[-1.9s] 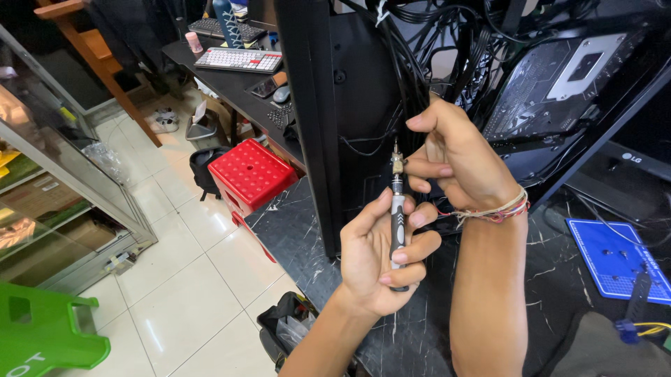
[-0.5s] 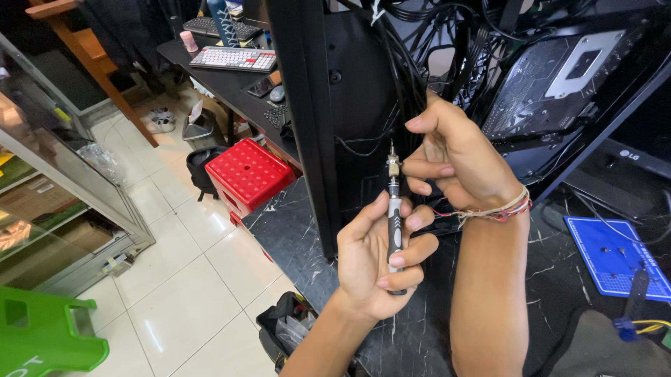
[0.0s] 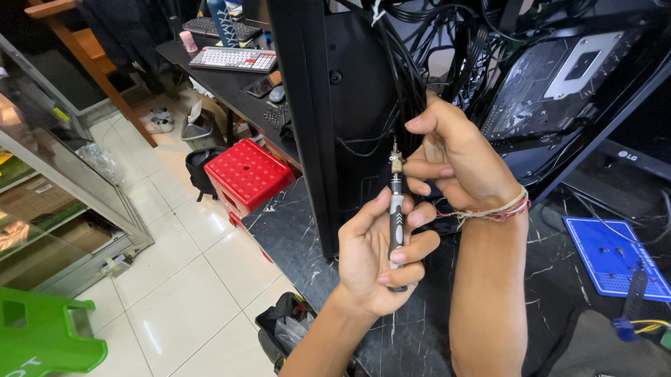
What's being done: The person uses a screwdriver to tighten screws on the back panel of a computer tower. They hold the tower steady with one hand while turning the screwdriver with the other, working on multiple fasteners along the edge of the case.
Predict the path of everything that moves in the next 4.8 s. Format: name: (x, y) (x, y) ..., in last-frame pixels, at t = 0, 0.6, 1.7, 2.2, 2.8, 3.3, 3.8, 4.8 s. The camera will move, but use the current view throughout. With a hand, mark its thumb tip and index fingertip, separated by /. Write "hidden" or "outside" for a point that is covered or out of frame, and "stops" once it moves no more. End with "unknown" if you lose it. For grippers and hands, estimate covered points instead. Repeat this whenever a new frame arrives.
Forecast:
grey and black precision screwdriver: (397, 214) (400, 216) (381, 212) (378, 206) (379, 205) (378, 204) (379, 204) (380, 212)
left hand: (387, 193)/(407, 212) (388, 193)/(406, 212) (390, 215)/(379, 230) (386, 203)/(379, 223) (388, 197)/(383, 219) (387, 195)/(381, 217) (387, 195)/(382, 217) (383, 183)/(398, 209)
right hand: (410, 121)/(432, 125) (409, 121)/(433, 128) (408, 121)/(438, 127) (409, 120)/(438, 128) (409, 120)/(437, 127) (410, 120)/(437, 127) (411, 122)/(441, 130) (409, 123)/(444, 131)

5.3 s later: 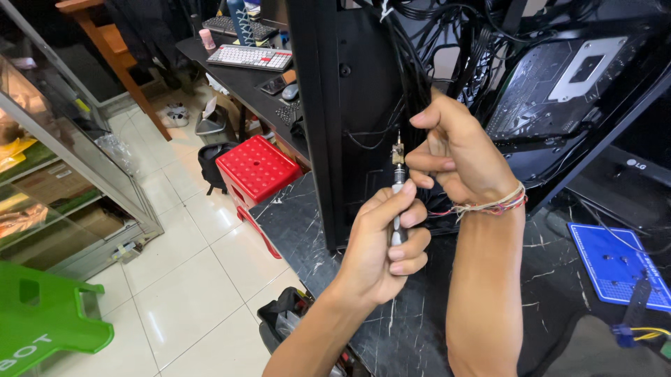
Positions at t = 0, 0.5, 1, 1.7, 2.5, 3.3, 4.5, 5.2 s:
grey and black precision screwdriver: (398, 204) (412, 200) (414, 200) (414, 200) (413, 202) (409, 202) (411, 202) (370, 243)
left hand: (413, 182)/(419, 188) (405, 177)/(419, 190) (407, 185)/(421, 191) (403, 165)/(428, 180) (416, 171)/(428, 175) (416, 183)/(421, 186) (411, 168)/(427, 174) (384, 231)/(367, 247)
right hand: (413, 117)/(446, 125) (416, 113)/(452, 124) (408, 113)/(433, 120) (409, 118)/(446, 165) (406, 113)/(414, 119) (405, 115)/(434, 129) (405, 115)/(432, 131) (393, 83)/(391, 111)

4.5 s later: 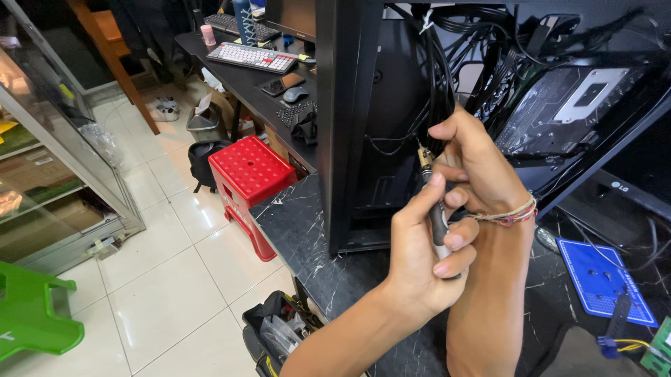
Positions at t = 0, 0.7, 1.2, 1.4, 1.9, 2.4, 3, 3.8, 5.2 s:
grey and black precision screwdriver: (435, 206) (399, 243) (387, 250) (384, 252) (388, 245) (402, 262) (404, 254) (428, 204) (417, 178)
bundle of black cables: (441, 90) (450, 82) (448, 88) (447, 88) (444, 90) (444, 90) (444, 90) (444, 90) (473, 72)
small black screw: hidden hidden hidden hidden hidden hidden (435, 195) (435, 123) (435, 106)
left hand: (437, 173)/(453, 180) (414, 232)/(393, 248) (406, 255)/(381, 252) (402, 250)/(377, 250) (405, 250)/(382, 247) (418, 274)/(395, 260) (423, 261)/(393, 253) (427, 200)/(453, 205) (412, 171)/(436, 186)
right hand: (436, 122)/(460, 140) (431, 91)/(420, 118) (419, 114)/(410, 104) (417, 119)/(413, 117) (479, 128)/(471, 138) (449, 202)/(434, 202) (438, 189)/(425, 193) (483, 150)/(468, 134) (418, 99)/(444, 121)

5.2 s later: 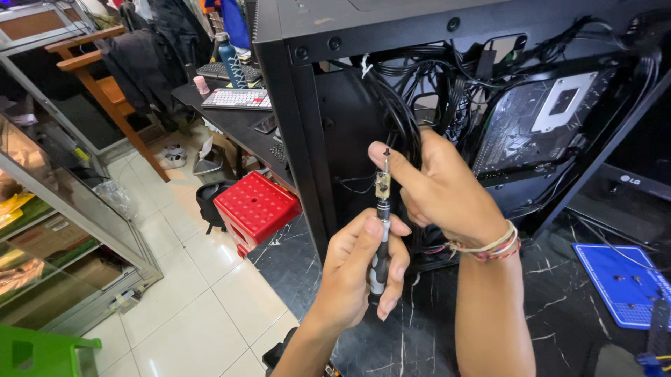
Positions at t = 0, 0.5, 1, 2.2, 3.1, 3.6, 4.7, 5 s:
grey and black precision screwdriver: (382, 227) (374, 226) (379, 227) (355, 251) (359, 250) (354, 252) (338, 262) (347, 261)
bundle of black cables: (407, 124) (412, 118) (412, 121) (424, 125) (413, 139) (413, 140) (396, 153) (398, 149)
small black screw: (388, 151) (378, 151) (381, 153) (353, 163) (358, 164) (351, 167) (332, 175) (344, 177)
left hand: (374, 221)/(405, 232) (367, 220)/(396, 232) (372, 219)/(400, 232) (348, 236)/(381, 247) (353, 234)/(384, 247) (348, 237)/(379, 248) (331, 247)/(361, 258) (340, 247)/(372, 259)
right hand: (369, 147)/(401, 163) (398, 121)/(399, 155) (387, 122)/(409, 162) (406, 118)/(381, 129) (387, 174)/(388, 166) (398, 184)/(404, 121) (402, 205)/(423, 122) (399, 200)/(421, 121)

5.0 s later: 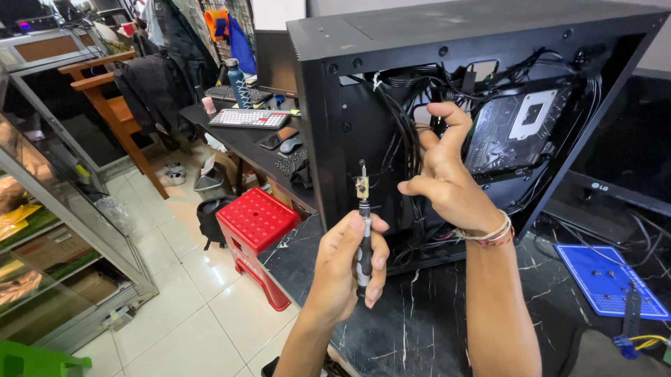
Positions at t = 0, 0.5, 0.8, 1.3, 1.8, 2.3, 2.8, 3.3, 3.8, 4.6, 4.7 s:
grey and black precision screwdriver: (365, 230) (370, 224) (367, 221) (374, 221) (368, 227) (367, 229) (366, 226) (371, 227) (385, 229) (402, 226) (403, 227)
bundle of black cables: (409, 132) (416, 131) (418, 121) (423, 120) (419, 122) (422, 122) (416, 119) (416, 118) (414, 117) (420, 123) (421, 125)
small black screw: (363, 162) (366, 159) (364, 157) (372, 158) (365, 162) (363, 165) (362, 162) (368, 164) (386, 165) (405, 162) (405, 163)
left hand: (360, 218)/(384, 230) (365, 213)/(390, 224) (362, 209)/(386, 220) (369, 211)/(392, 221) (362, 215)/(387, 226) (359, 217)/(385, 230) (360, 215)/(384, 225) (365, 214)/(389, 226) (380, 217)/(404, 229) (399, 215)/(420, 227) (399, 215)/(421, 228)
right hand: (406, 182)/(424, 117) (404, 140)/(412, 116) (417, 141)/(395, 132) (393, 133)/(396, 118) (413, 134)/(394, 122) (406, 136)/(406, 135) (403, 138)/(399, 131) (399, 146)/(398, 128) (388, 141)/(387, 106) (401, 144)/(391, 114) (401, 145)/(391, 116)

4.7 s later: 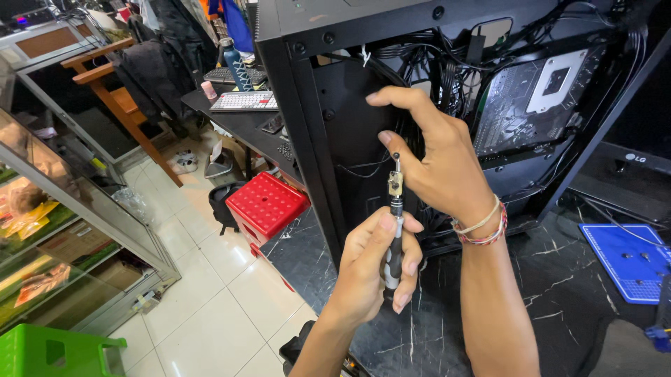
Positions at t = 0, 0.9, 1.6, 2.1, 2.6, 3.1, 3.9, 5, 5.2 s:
right hand: (389, 136)/(374, 102) (382, 133)/(370, 83) (389, 131)/(377, 102) (393, 133)/(431, 95) (396, 134)/(433, 95) (395, 136)/(434, 96) (404, 107)/(405, 115) (396, 128)/(410, 101) (395, 126)/(410, 103)

